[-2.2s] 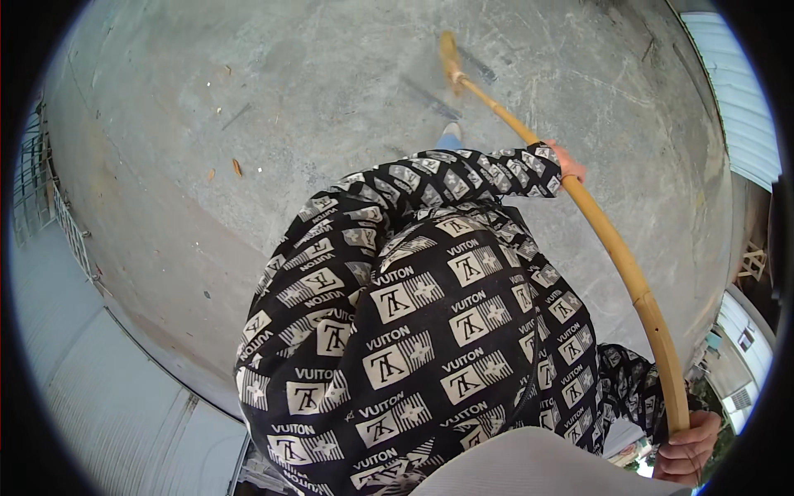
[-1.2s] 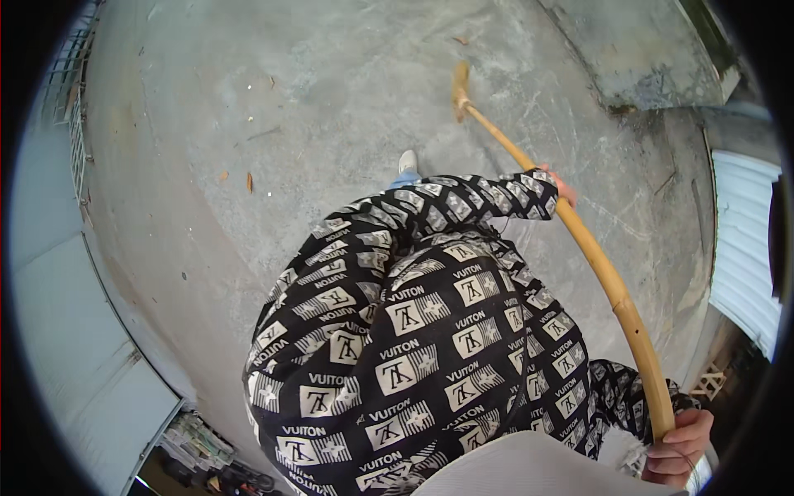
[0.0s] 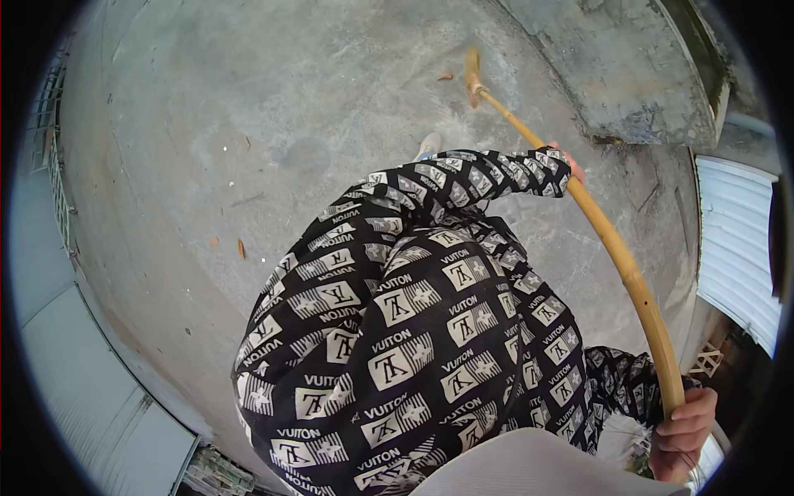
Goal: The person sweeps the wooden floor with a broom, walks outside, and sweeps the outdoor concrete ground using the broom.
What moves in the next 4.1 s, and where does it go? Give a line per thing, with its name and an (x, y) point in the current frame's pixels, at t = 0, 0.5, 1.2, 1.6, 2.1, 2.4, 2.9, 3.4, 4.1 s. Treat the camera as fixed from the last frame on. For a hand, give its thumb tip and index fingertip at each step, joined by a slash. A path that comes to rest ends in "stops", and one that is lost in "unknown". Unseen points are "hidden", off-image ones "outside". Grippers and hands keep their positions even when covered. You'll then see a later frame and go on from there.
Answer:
straw broom with bamboo handle: (583, 198) (631, 223) (683, 206) (658, 203) (685, 208) (682, 219) (666, 160) (641, 204) (478, 48)
left hand: (564, 190)/(577, 188) (564, 173)/(569, 169) (641, 179)/(648, 181) (600, 166)/(608, 164) (646, 193)/(664, 192) (636, 203)/(646, 205) (608, 140)/(616, 135) (589, 173)/(602, 170) (450, 79)/(462, 75)
right hand: (658, 471)/(666, 448) (698, 389)/(702, 369) (726, 329)/(732, 312) (711, 376)/(718, 353) (716, 419)/(717, 395) (732, 367)/(737, 350) (758, 285)/(748, 276) (704, 373)/(710, 337) unknown

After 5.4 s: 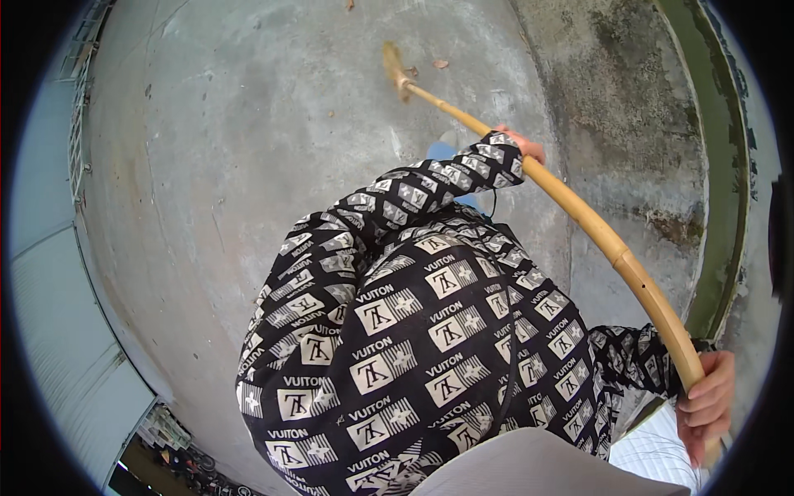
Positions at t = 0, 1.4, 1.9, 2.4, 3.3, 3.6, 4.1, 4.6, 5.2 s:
straw broom with bamboo handle: (553, 187) (605, 194) (600, 125) (590, 141) (497, 176) (569, 236) (471, 249) (532, 236) (488, 216)
left hand: (522, 169)/(538, 162) (578, 194)/(588, 190) (551, 118)/(562, 112) (568, 129)/(580, 122) (459, 177)/(469, 167) (550, 205)/(561, 201) (438, 204)/(442, 197) (509, 210)/(517, 208) (448, 194)/(452, 187)

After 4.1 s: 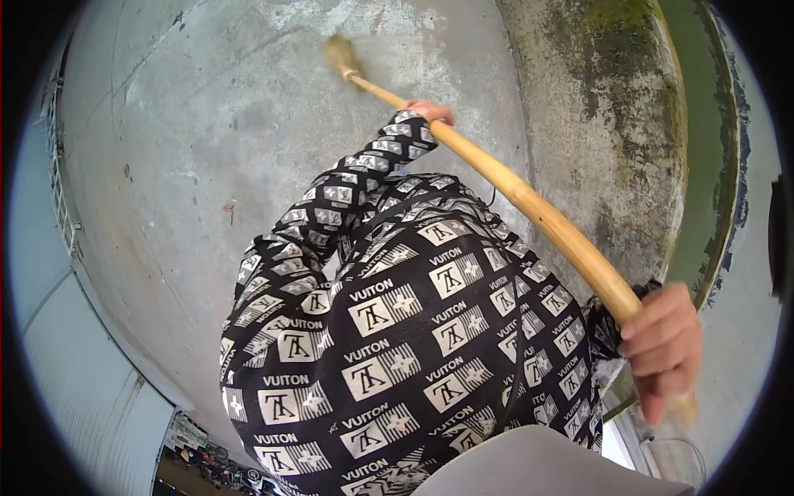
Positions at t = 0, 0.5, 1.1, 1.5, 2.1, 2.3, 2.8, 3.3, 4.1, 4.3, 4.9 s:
straw broom with bamboo handle: (484, 162) (556, 167) (508, 126) (565, 126) (561, 103) (601, 84) (562, 76) (569, 60) (550, 125) (608, 61) (552, 134)
left hand: (443, 130)/(448, 123) (524, 148)/(534, 147) (455, 120)/(461, 114) (535, 132)/(549, 125) (525, 114)/(538, 111) (576, 101)/(585, 97) (511, 83)/(519, 82) (534, 66)/(544, 63) (548, 124)/(562, 119) (574, 69)/(580, 65) (532, 133)/(543, 128)
right hand: (643, 413)/(653, 365) (681, 438)/(681, 417) (707, 342)/(705, 306) unknown

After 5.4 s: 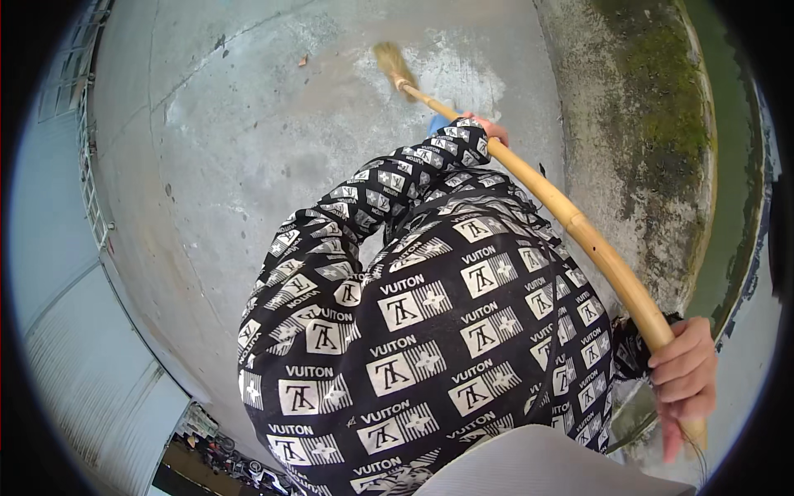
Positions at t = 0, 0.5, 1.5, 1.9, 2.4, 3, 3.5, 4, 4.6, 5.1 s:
straw broom with bamboo handle: (533, 181) (650, 94) (645, 67) (611, 65) (672, 82) (585, 43) (641, 43) (677, 64) (652, 80) (531, 47)
left hand: (488, 155)/(503, 150) (608, 100)/(614, 98) (613, 78)/(621, 78) (552, 74)/(558, 73) (645, 91)/(651, 92) (525, 49)/(527, 48) (591, 51)/(598, 49) (627, 66)/(631, 64) (623, 109)/(631, 109) (491, 67)/(501, 67)
right hand: (658, 451)/(668, 410) (764, 205)/(755, 189) (736, 132)/(734, 115) (748, 140)/(737, 139) (767, 201)/(766, 198) (689, 69)/(688, 78) unknown

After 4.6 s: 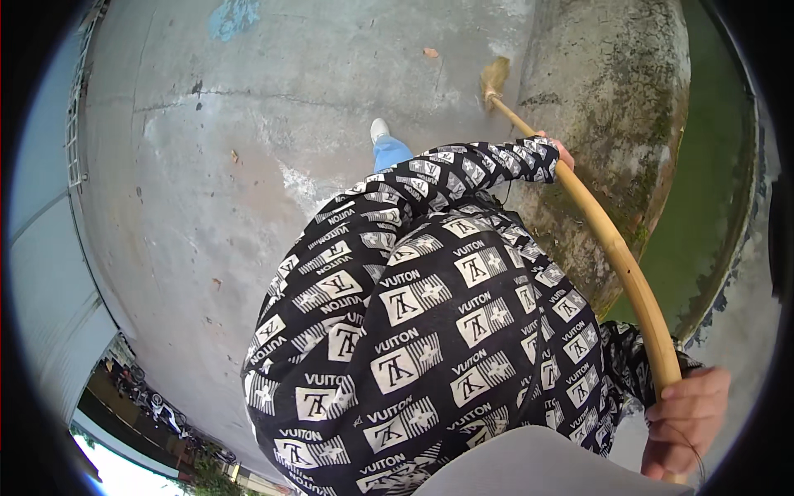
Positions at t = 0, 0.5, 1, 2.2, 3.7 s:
straw broom with bamboo handle: (579, 192) (401, 190) (602, 295) (583, 93) (89, 143)
left hand: (554, 177)/(565, 175) (384, 167)/(397, 160) (591, 247)/(593, 245) (476, 85)/(486, 75) (190, 101)/(188, 94)
right hand: (642, 485)/(657, 444) (641, 397)/(617, 385) (587, 420)/(597, 406) unknown

